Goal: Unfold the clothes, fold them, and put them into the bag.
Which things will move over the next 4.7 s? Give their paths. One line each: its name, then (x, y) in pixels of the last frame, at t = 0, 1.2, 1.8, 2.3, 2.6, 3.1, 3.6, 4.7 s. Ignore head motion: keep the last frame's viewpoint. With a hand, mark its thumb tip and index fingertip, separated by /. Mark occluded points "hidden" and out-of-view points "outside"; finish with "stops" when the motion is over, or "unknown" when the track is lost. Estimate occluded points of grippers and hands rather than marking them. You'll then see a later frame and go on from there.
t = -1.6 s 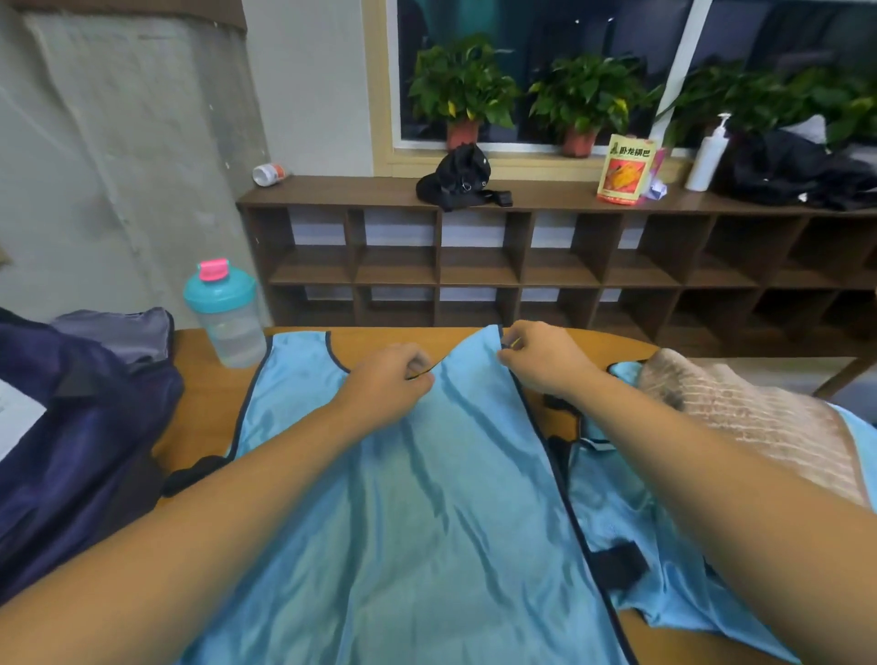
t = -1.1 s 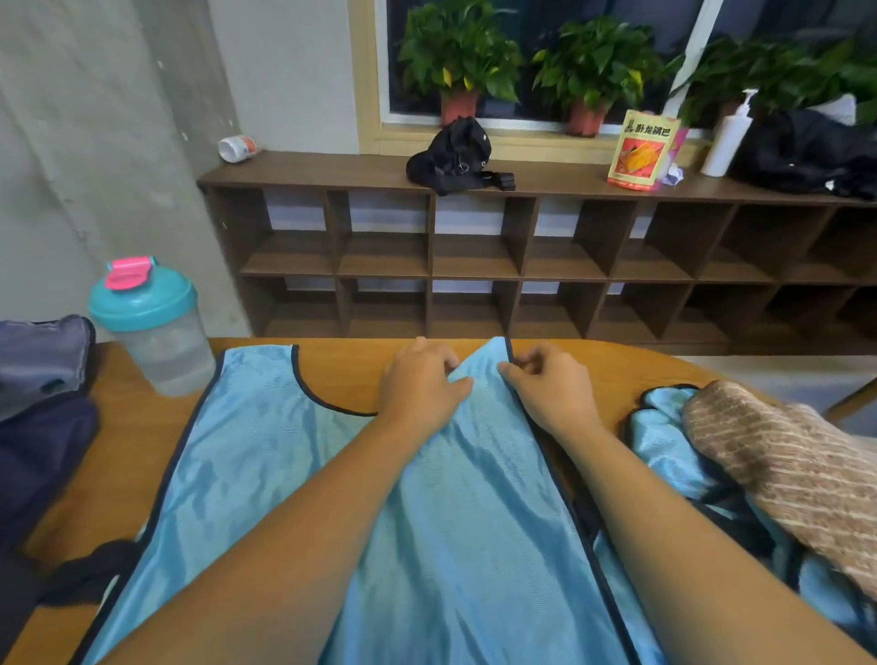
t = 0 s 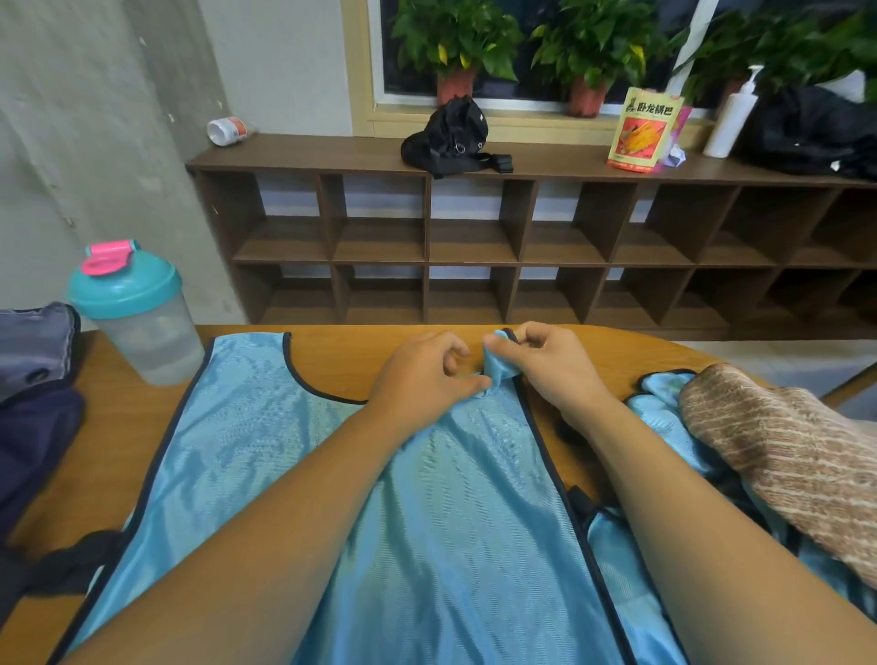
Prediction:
light blue sports vest: (418, 548) (416, 544) (419, 549) (419, 555) (420, 565) (384, 558) (381, 536) outside
left hand: (492, 379)/(472, 355) (457, 311)/(452, 317) (466, 355)/(471, 326) (473, 364)/(468, 343) (461, 365)/(441, 375) (345, 333)/(351, 339) (243, 344)/(256, 327) (180, 361)/(181, 342)
right hand: (487, 333)/(512, 361) (504, 315)/(510, 340) (505, 343)/(521, 309) (483, 361)/(493, 333) (484, 362)/(494, 334) (482, 340)/(486, 323) (480, 316)/(471, 314) (517, 352)/(529, 356)

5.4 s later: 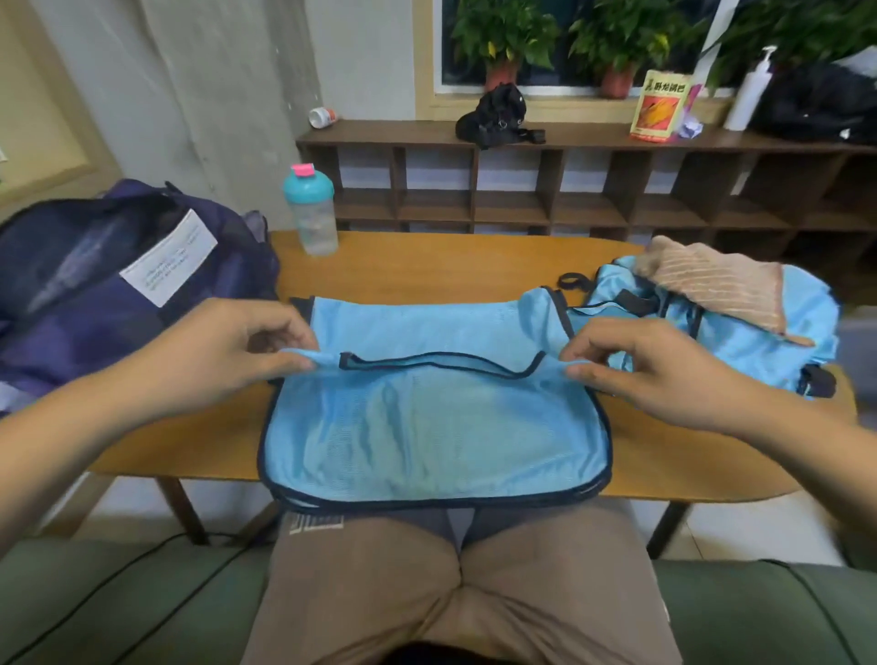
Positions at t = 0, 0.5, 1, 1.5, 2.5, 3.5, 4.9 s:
light blue sports vest: (438, 404) (439, 409) (438, 408) (434, 404) (455, 349) (437, 339) (436, 316)
left hand: (317, 370)/(311, 360) (300, 500)/(303, 486) (326, 405)/(328, 403) (345, 340)/(345, 329) (482, 284)/(480, 273) (369, 430)/(379, 418) (359, 278)/(367, 271)
right hand: (570, 372)/(566, 370) (588, 477)/(572, 473) (569, 416)/(550, 411) (534, 369)/(519, 358) (443, 412)/(437, 389) (550, 411)/(528, 407) (521, 281)/(516, 282)

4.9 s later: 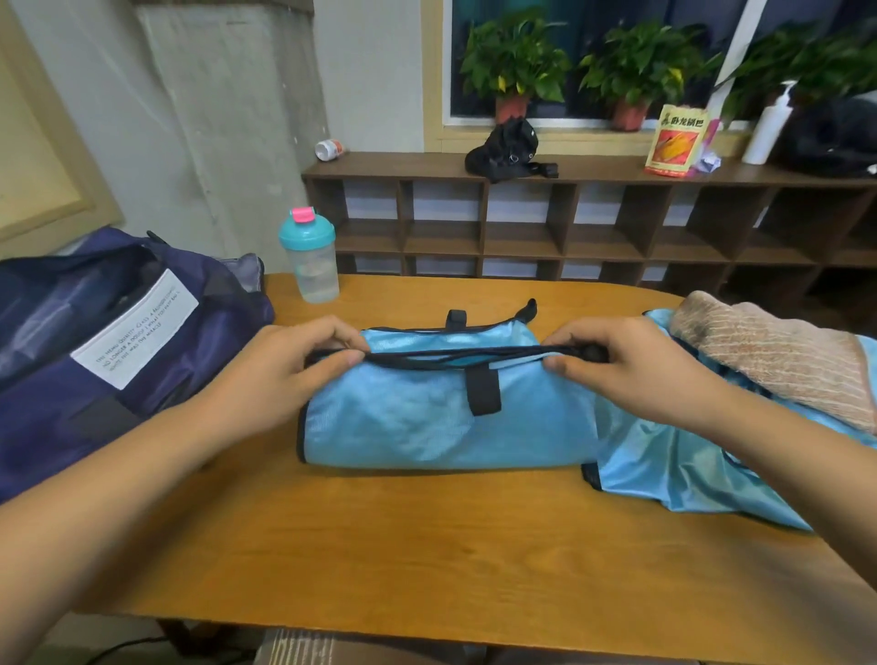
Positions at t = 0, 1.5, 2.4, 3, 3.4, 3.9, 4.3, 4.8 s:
light blue sports vest: (449, 404) (443, 386) (438, 378) (427, 372) (434, 366) (487, 378) (493, 388) (506, 377)
left hand: (357, 359)/(368, 349) (430, 366)/(435, 349) (366, 336)/(346, 342) (347, 323)/(335, 316) (373, 303)/(384, 307) (506, 305)/(510, 299) (520, 335)/(525, 330) (522, 350)/(531, 304)
right hand: (551, 362)/(545, 361) (465, 365)/(451, 340) (470, 346)/(473, 315) (508, 333)/(511, 304) (517, 329)/(516, 313) (518, 331)/(523, 320) (535, 317)/(529, 321) (557, 275)/(549, 272)

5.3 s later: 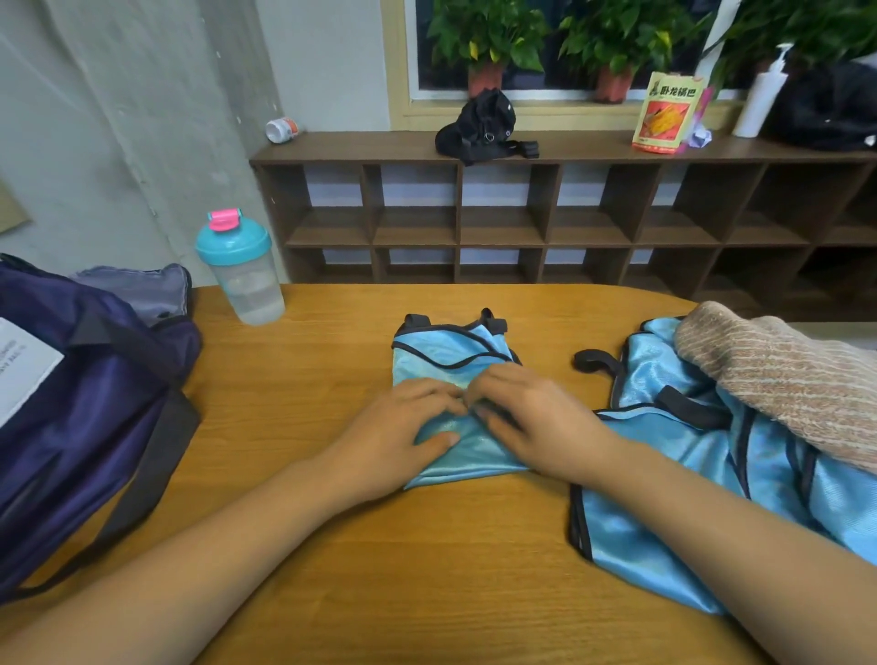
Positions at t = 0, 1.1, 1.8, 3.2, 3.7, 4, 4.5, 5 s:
light blue sports vest: (459, 391) (477, 438) (463, 421) (468, 406) (467, 415) (465, 411) (396, 403) (40, 410)
left hand: (460, 435)/(471, 409) (482, 529)/(487, 483) (467, 485)/(459, 478) (419, 376)/(418, 394) (430, 385)/(398, 397) (429, 378)/(398, 396) (376, 335)/(357, 329) outside
right hand: (485, 410)/(470, 405) (480, 412)/(467, 365) (503, 435)/(473, 422) (507, 371)/(538, 397) (510, 378)/(524, 364) (506, 380)/(520, 358) (432, 398)/(421, 301) (11, 356)/(8, 335)

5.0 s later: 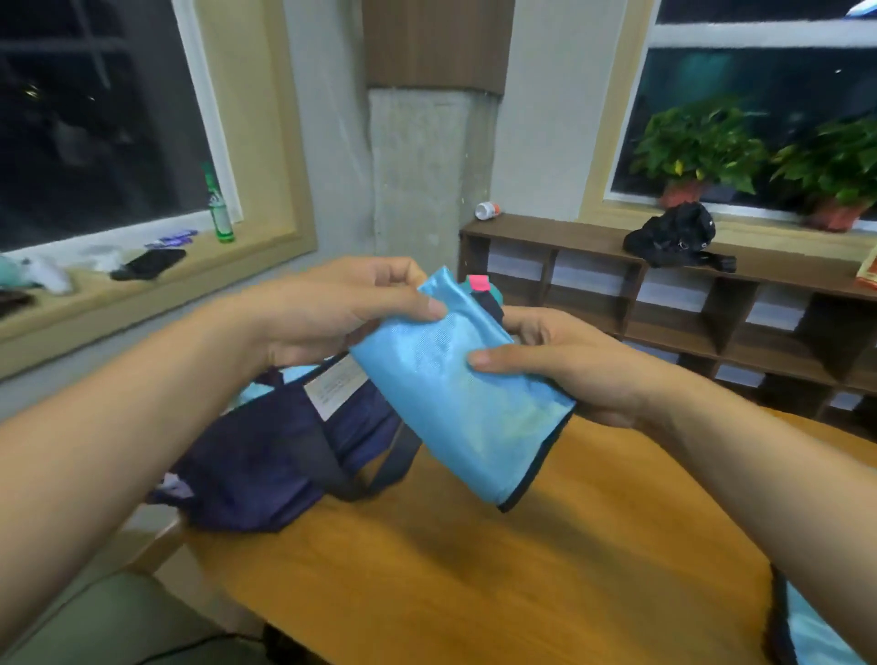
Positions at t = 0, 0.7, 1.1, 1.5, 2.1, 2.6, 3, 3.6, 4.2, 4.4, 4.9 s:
light blue sports vest: (466, 391) (286, 281) (320, 351) (317, 362) (314, 350) (322, 341) (321, 346) (321, 346) hidden hidden hidden
light blue sports vest: (822, 631) (822, 631) (822, 631) (822, 631) (822, 631) (822, 631) (822, 631) (822, 631) (822, 631) outside outside
purple duffel bag: (288, 446) (273, 422) (267, 412) (246, 416) (236, 406) (238, 407) (222, 398) (637, 579) stops
left hand: (446, 319)/(429, 305) (254, 340)/(256, 324) (231, 310)/(251, 300) (240, 299)/(257, 289) (244, 304)/(263, 290) (243, 314)/(266, 300) (272, 291)/(285, 284) (590, 375)/(594, 362) (873, 608)/(844, 534) (872, 598)/(844, 531) (719, 555)/(722, 565)
right hand: (476, 359)/(456, 345) (275, 261)/(294, 253) (315, 333)/(323, 327) (309, 322)/(297, 313) (328, 386)/(303, 336) (337, 369)/(352, 361) (299, 323)/(304, 307) (693, 411)/(678, 381) outside outside outside

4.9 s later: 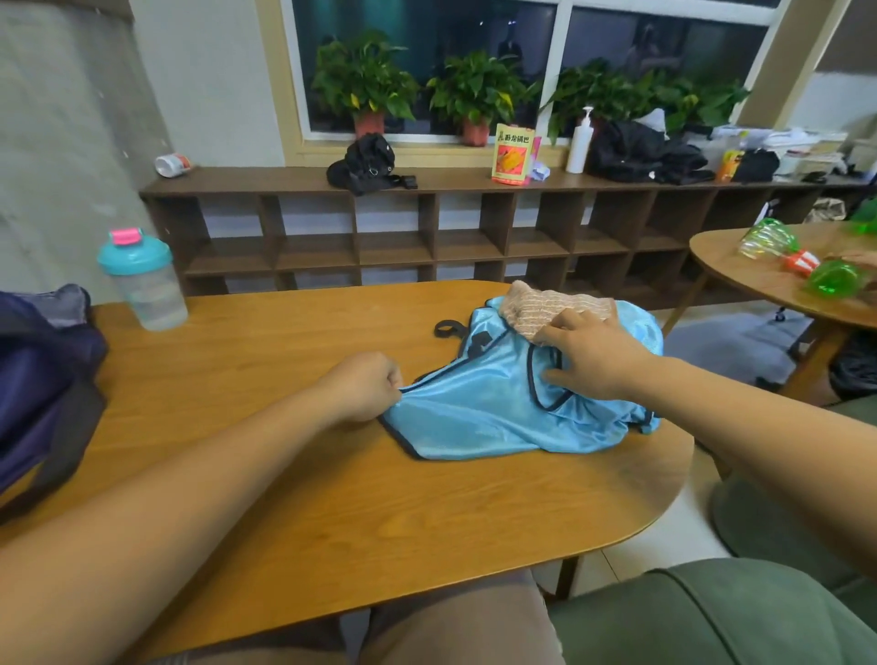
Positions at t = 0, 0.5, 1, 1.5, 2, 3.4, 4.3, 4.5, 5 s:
light blue sports vest: (486, 404) (446, 387) (472, 380) (415, 376) (370, 373) (270, 362) stops
light blue sports vest: (633, 336) (633, 336) (633, 336) (599, 404) (563, 406) (508, 363) (561, 379) (556, 375) (567, 370)
beige striped knit cloth: (548, 310) (548, 310) (548, 310) (535, 317) (518, 323) (526, 330) (541, 329) (542, 320) (546, 331)
left hand: (391, 391)/(394, 397) (306, 389)/(305, 389) (459, 436)/(455, 412) (325, 404)/(313, 399) (304, 403)/(320, 369) (424, 358)/(402, 312) (490, 329)/(503, 293) (469, 321)/(480, 280) (332, 358)/(337, 332)
right hand: (540, 376)/(534, 336) (553, 370)/(545, 341) (550, 370)/(542, 336) (540, 374)/(536, 346) (518, 383)/(516, 348) (519, 417)/(529, 343) (559, 403)/(545, 361) (538, 388)/(541, 347) (404, 404)/(399, 367)

